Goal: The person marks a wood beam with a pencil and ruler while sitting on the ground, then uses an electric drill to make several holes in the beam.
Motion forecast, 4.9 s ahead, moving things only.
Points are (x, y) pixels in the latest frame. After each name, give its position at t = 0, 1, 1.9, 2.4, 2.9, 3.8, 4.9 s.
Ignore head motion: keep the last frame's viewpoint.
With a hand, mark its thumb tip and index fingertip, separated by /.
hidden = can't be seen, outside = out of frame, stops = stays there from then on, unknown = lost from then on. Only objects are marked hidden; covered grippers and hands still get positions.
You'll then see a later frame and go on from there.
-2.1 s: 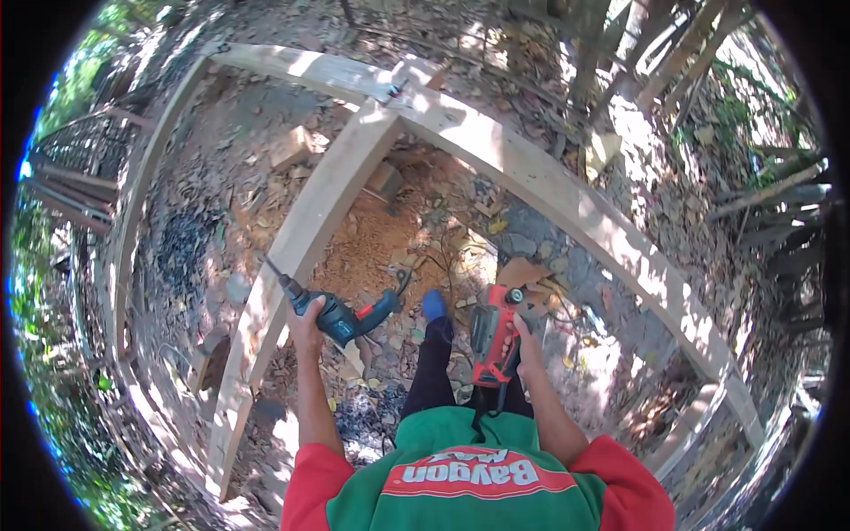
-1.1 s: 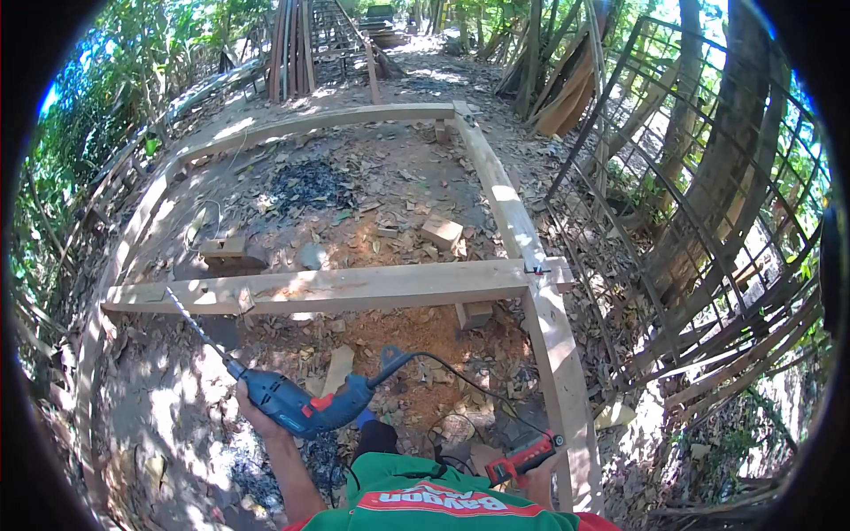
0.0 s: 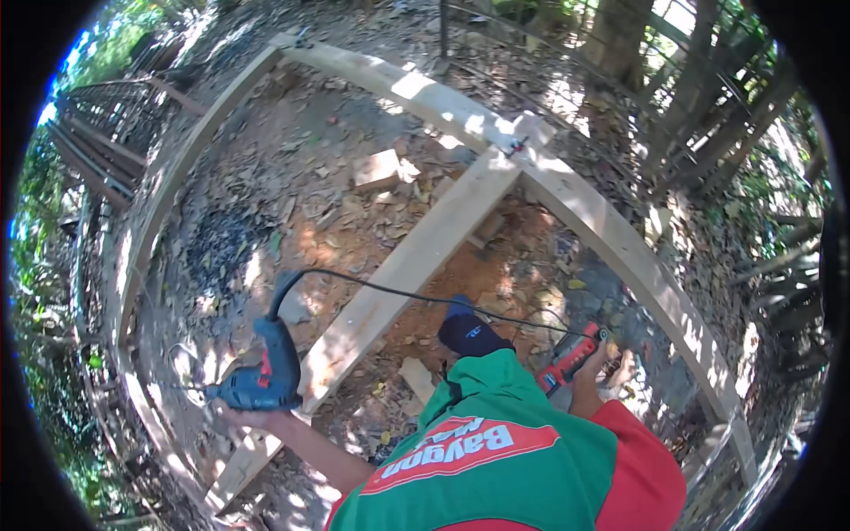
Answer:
blue corded electric drill: (256, 388) (249, 193) (182, 236) (170, 203) (171, 141) (243, 52) (224, 85)
red and black electric planer: (571, 360) (566, 303) (268, 5) (239, 43) (245, 60) (266, 59) (324, 106)
left hand: (218, 399)/(217, 378) (248, 187)/(258, 189) (164, 247)/(172, 237) (154, 214)/(160, 209) (158, 142)/(166, 140) (238, 42)/(240, 48) (229, 86)/(228, 87)
right hand: (607, 339)/(591, 349) (593, 302)/(575, 309) outside/(255, 1) (236, 32)/(242, 38) (237, 55)/(246, 59) (265, 59)/(270, 63) (326, 107)/(325, 110)

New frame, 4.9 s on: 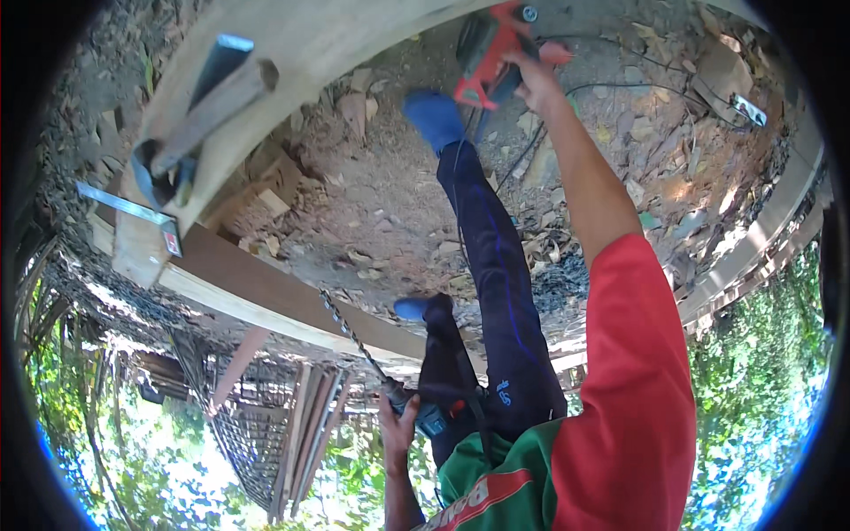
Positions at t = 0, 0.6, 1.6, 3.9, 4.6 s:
blue corded electric drill: (428, 416) (443, 383) (341, 432) (151, 427) (118, 446)
red and black electric planer: (493, 56) (446, 68) stops
left hand: (417, 397)/(401, 390) (430, 365)/(420, 355) (316, 411)/(322, 408) (129, 415)/(143, 402) (101, 453)/(108, 454)
right hand: (502, 51)/(501, 57) (443, 153)/(453, 141) (360, 475)/(351, 450) (174, 456)/(161, 436) (250, 410)/(267, 392)

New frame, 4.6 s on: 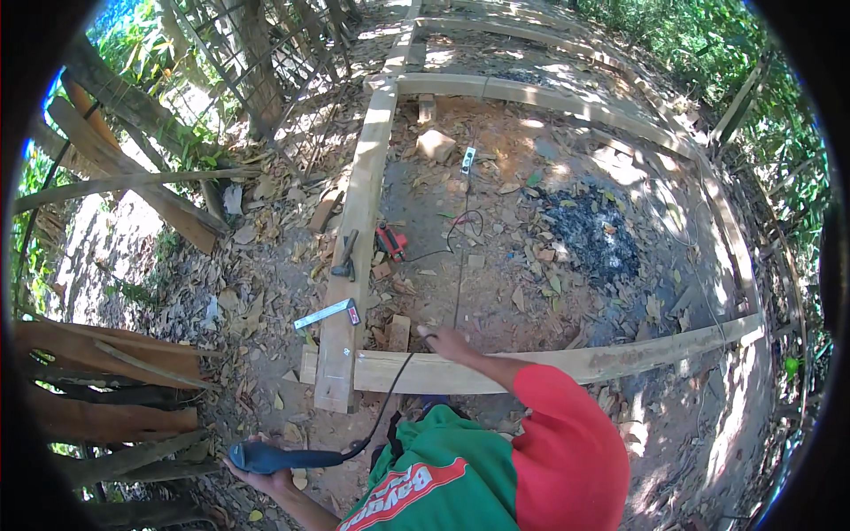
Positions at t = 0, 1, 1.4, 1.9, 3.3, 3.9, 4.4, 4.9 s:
blue corded electric drill: (260, 458) (269, 463) (287, 446) (283, 395) (310, 381) stops
left hand: (224, 460)/(240, 445) (237, 462)/(255, 449) (253, 441)/(274, 428) (270, 373)/(284, 378) (316, 364)/(324, 376) (316, 364)/(325, 375) (316, 364)/(325, 375) (315, 357)/(323, 367)
right hand: (417, 342)/(436, 350) (421, 344)/(443, 345) (310, 467)/(298, 426) (285, 420)/(293, 383) (290, 390)/(326, 381) (291, 388)/(326, 377) (292, 388)/(326, 377) (292, 381)/(328, 376)

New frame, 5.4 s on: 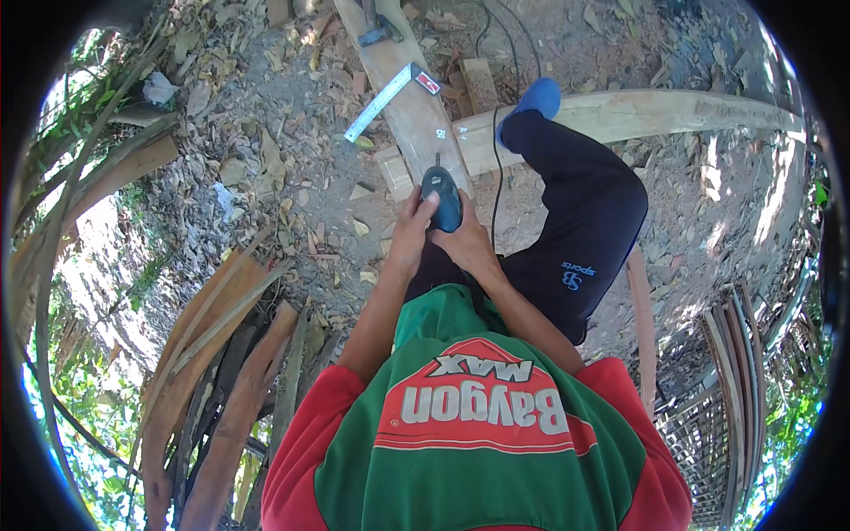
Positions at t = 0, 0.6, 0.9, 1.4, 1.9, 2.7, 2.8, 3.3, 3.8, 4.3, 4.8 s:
left hand: (430, 194)/(425, 191) (467, 187)/(430, 178) (461, 192)/(426, 180) (460, 190)/(424, 174) (458, 186)/(422, 174) (457, 190)/(423, 177) (455, 190)/(421, 178) (456, 192)/(424, 180) (461, 192)/(427, 179) (450, 195)/(420, 188) (438, 168)/(453, 178)
right hand: (431, 232)/(467, 189) (447, 226)/(472, 186) (443, 227)/(467, 190) (439, 224)/(469, 189) (441, 228)/(471, 213) (443, 238)/(467, 218) (441, 237)/(468, 213) (439, 229)/(463, 189) (441, 225)/(467, 190) (442, 238)/(462, 192) (448, 230)/(468, 181)

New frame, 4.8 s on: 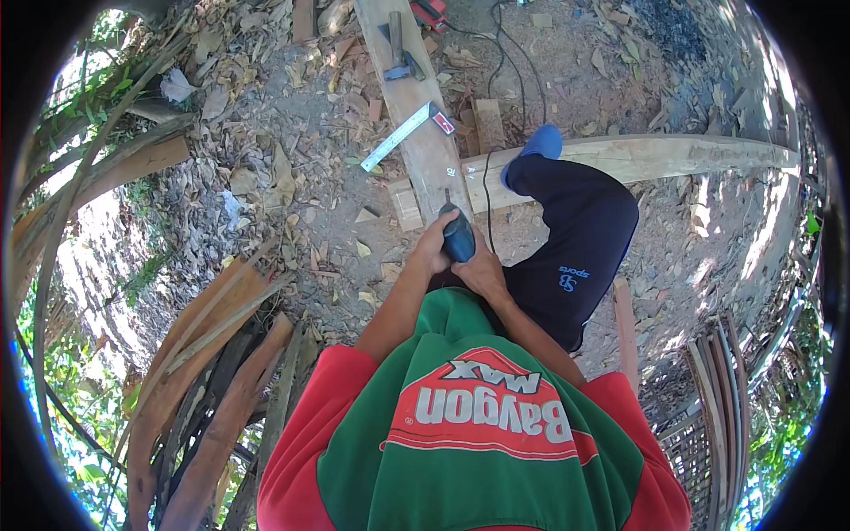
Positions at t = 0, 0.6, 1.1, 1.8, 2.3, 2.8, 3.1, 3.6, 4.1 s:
blue corded electric drill: (457, 235) (457, 239) (462, 238) (462, 240) (446, 232) (438, 230) (446, 231) (457, 237) (463, 239)
left hand: (451, 209)/(463, 218) (462, 213)/(463, 221) (466, 211)/(465, 218) (466, 211)/(466, 219) (451, 206)/(453, 213) (440, 204)/(445, 211) (450, 206)/(453, 212) (460, 212)/(461, 220) (465, 212)/(467, 220)

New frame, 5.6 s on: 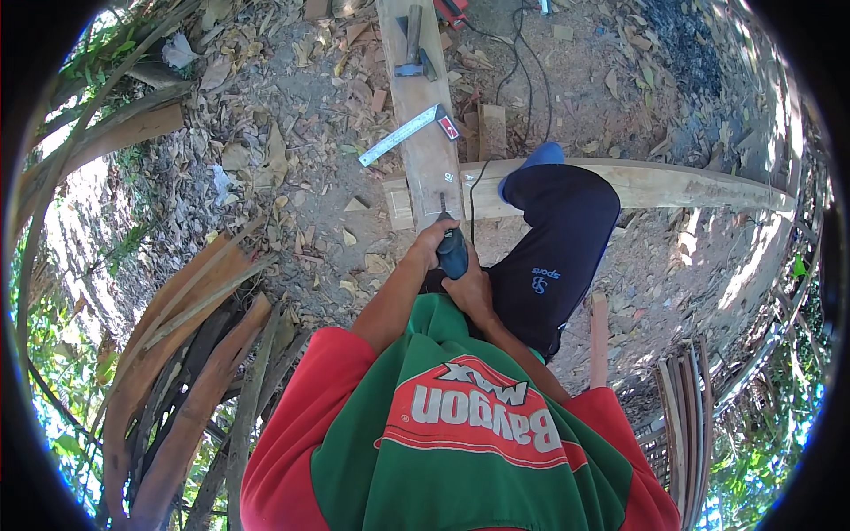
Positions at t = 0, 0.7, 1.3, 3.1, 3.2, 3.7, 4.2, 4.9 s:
blue corded electric drill: (452, 250) (451, 248) (451, 248) (452, 245) (451, 243) (450, 244) (456, 253) (571, 202)
left hand: (457, 220)/(459, 232) (453, 217)/(456, 228) (456, 219)/(459, 230) (453, 216)/(455, 225) (454, 216)/(455, 226) (449, 216)/(452, 226) (452, 221)/(459, 230) (429, 188)/(403, 170)
right hand: (446, 281)/(470, 242) (449, 279)/(469, 236) (449, 279)/(470, 238) (451, 276)/(470, 233) (451, 276)/(470, 234) (455, 275)/(467, 230) (462, 286)/(474, 238) (581, 268)/(568, 240)

